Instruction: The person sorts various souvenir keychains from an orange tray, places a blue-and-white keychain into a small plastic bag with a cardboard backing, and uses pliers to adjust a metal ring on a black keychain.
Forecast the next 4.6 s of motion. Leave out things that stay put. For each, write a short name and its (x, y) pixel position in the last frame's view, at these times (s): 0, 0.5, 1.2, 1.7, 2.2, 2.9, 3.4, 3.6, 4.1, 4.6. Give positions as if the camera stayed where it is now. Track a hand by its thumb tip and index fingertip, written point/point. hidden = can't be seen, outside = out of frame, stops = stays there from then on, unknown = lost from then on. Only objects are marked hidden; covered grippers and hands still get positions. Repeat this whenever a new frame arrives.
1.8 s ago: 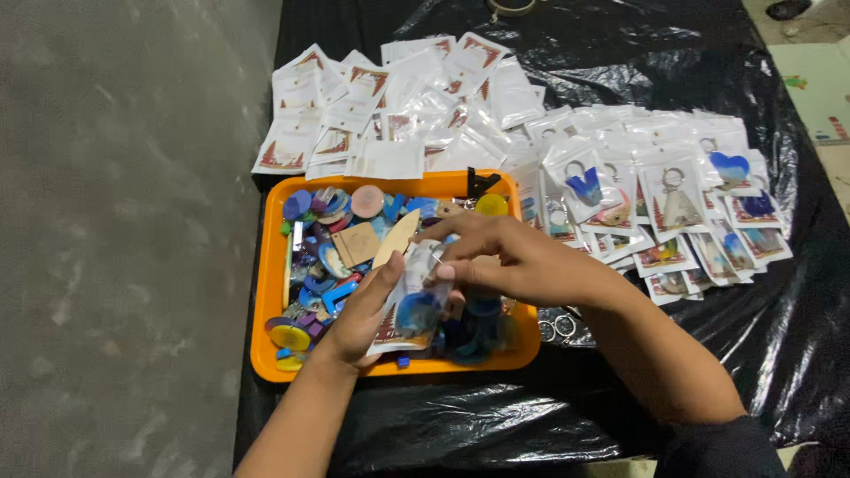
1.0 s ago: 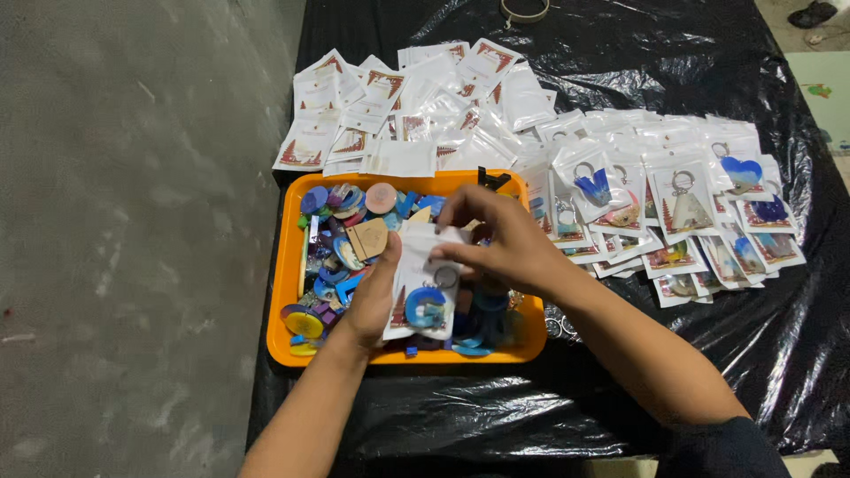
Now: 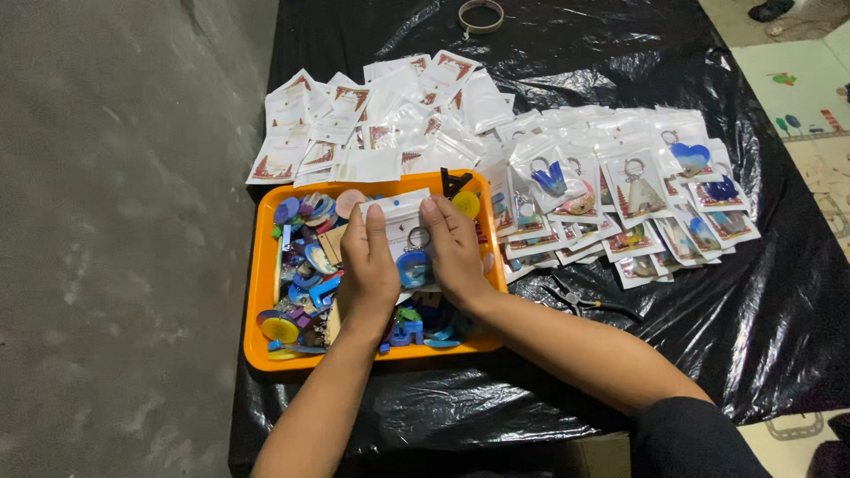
small plastic bag with blue-and-white keychain: (405, 246) (409, 216) (712, 137) (699, 156) (681, 149) stops
black letter A keychain: (454, 182) (454, 182) (454, 182) (454, 182) (446, 192) (433, 209) (445, 209) (450, 211) (445, 224) hidden
left hand: (372, 207)/(384, 203) (343, 211)/(355, 215) (339, 220)/(363, 216) (472, 305)/(473, 281) (458, 286)/(450, 280) (436, 244)/(422, 212) (446, 261)/(467, 249) (446, 263)/(465, 252) (450, 265)/(452, 250) (431, 242)/(437, 256)
right hand: (426, 196)/(413, 219) (414, 236)/(426, 184) (727, 138)/(756, 128) (645, 126)/(649, 112) (457, 201)/(459, 189) (449, 206)/(441, 184) (461, 195)/(456, 176) (466, 192)/(461, 175) (460, 215)/(457, 195) (432, 241)/(424, 245)

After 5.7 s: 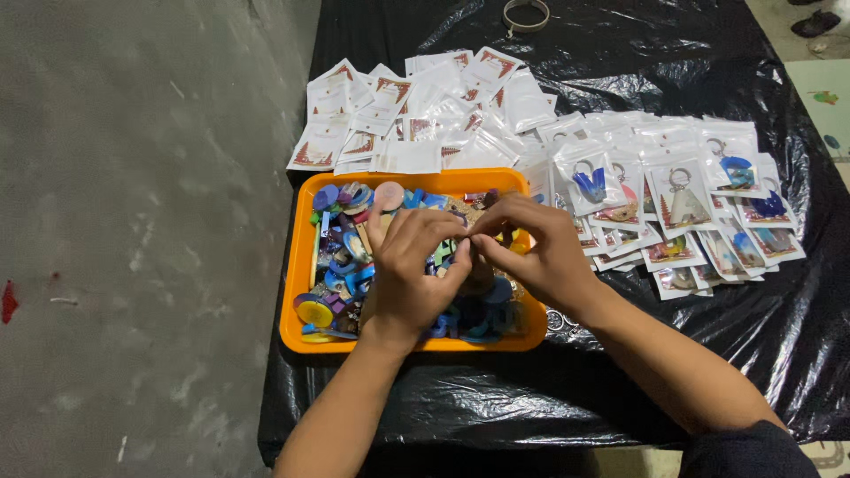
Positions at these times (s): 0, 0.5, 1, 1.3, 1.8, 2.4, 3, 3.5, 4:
black letter A keychain: (483, 259) (485, 258) (489, 256) (491, 259) (508, 286) (513, 291) (509, 287) (516, 282) (523, 288)
black-handled pliers: (615, 317) (615, 317) (615, 317) (628, 322) (538, 330) (525, 327) (520, 318) (571, 301) (555, 293)
left hand: (468, 239)/(466, 238) (467, 245)/(463, 241) (469, 247)/(465, 248) (475, 257)/(469, 261) (488, 281)/(482, 282) (487, 284)/(487, 285) (494, 295)/(486, 289) (484, 275)/(486, 269) (496, 280)/(494, 277)
right hand: (472, 238)/(469, 231) (553, 250)/(546, 202) (615, 359)/(652, 317) (634, 341)/(656, 326) (572, 348)/(527, 351) (551, 338)/(523, 357) (557, 324)/(522, 371) (594, 323)/(577, 300) (566, 304)/(578, 270)

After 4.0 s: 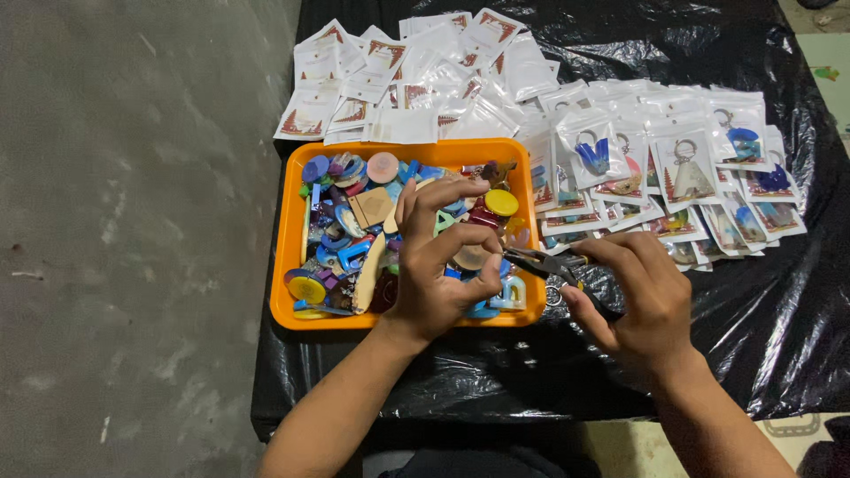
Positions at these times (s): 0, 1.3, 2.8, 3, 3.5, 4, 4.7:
black letter A keychain: (525, 264) (525, 265) (520, 252) (523, 243) (518, 239) (518, 238) (471, 250)
black-handled pliers: (560, 268) (560, 261) (577, 229) (563, 237) (556, 235) (558, 237) (565, 232)
left hand: (497, 255)/(495, 252) (501, 259)/(498, 255) (496, 241)/(492, 242) (499, 241)/(491, 243) (494, 239)/(487, 245) (496, 241)/(489, 246) (504, 230)/(498, 229)
right hand: (568, 281)/(582, 245) (559, 273)/(575, 235) (572, 252)/(586, 208) (558, 256)/(576, 213) (549, 255)/(561, 220) (552, 250)/(563, 225) (557, 243)/(571, 226)

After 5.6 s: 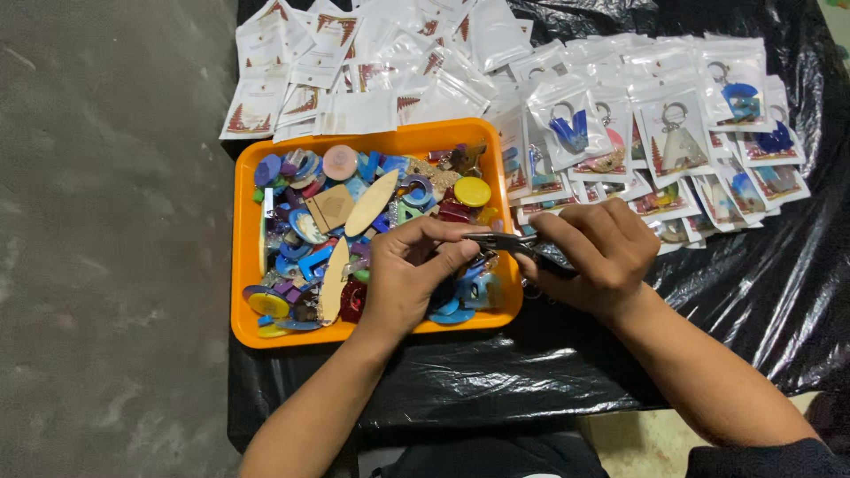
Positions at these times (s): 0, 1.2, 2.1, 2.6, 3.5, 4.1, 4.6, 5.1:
left hand: (487, 247)/(476, 236) (476, 241)/(464, 233) (479, 240)/(465, 239) (492, 246)/(472, 242) (492, 249)/(494, 259) (487, 255)/(490, 281) (486, 255)/(491, 284) (493, 261)/(495, 289)
right hand: (515, 250)/(532, 218) (514, 245)/(526, 207) (506, 251)/(528, 227) (513, 248)/(528, 222) (504, 255)/(523, 232) (514, 254)/(519, 229) (519, 267)/(520, 232) (514, 254)/(525, 228)

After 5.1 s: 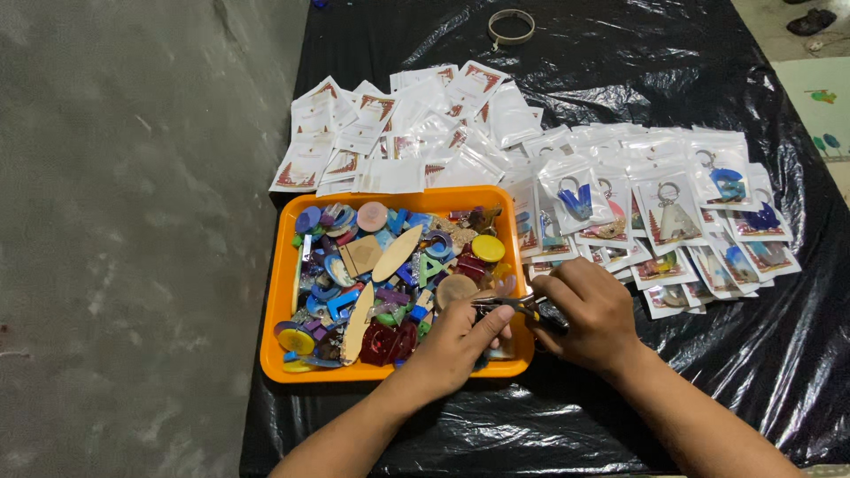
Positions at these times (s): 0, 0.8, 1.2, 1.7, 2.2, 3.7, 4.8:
black letter A keychain: hidden hidden hidden (452, 300) (435, 296) (403, 120) (483, 214)
black-handled pliers: (529, 305) (531, 312) (526, 312) (611, 331) (560, 327) hidden (558, 325)
small plastic bag with printed backing card: hidden hidden hidden hidden hidden (412, 149) (410, 241)
left hand: (508, 310)/(508, 338) (516, 317)/(507, 347) (509, 312)/(506, 341) (482, 297)/(478, 279) (431, 265)/(453, 245) (363, 250)/(371, 223) (401, 240)/(376, 230)
right hand: (527, 306)/(536, 283) (535, 305)/(539, 295) (534, 326)/(538, 304) (600, 353)/(631, 333) (558, 351)/(573, 311) (399, 141)/(403, 135) (448, 228)/(450, 223)

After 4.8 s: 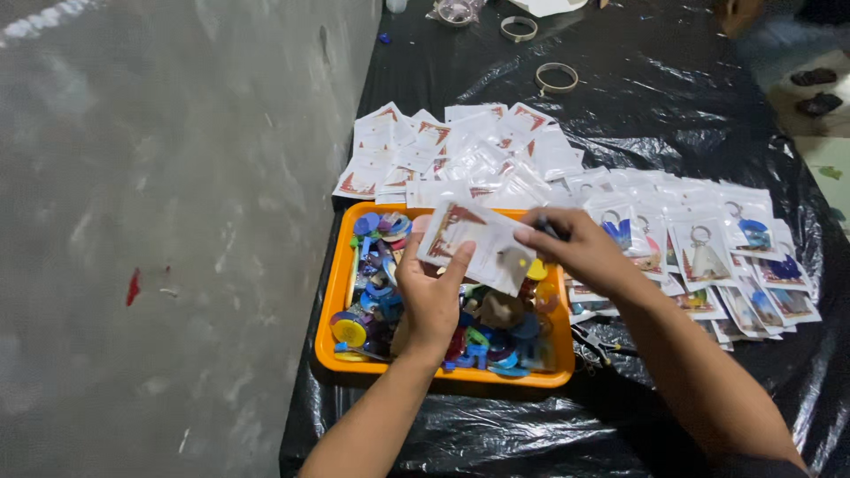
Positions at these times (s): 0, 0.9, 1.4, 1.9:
black letter A keychain: (547, 228) (567, 256) (572, 257) (573, 259)
small plastic bag with printed backing card: (478, 246) (516, 281) stops
left hand: (474, 243)/(450, 232) (554, 322)/(529, 237) (542, 315)/(525, 239) (537, 308)/(528, 244)
right hand: (515, 237)/(514, 234) (536, 268)/(533, 248) stops

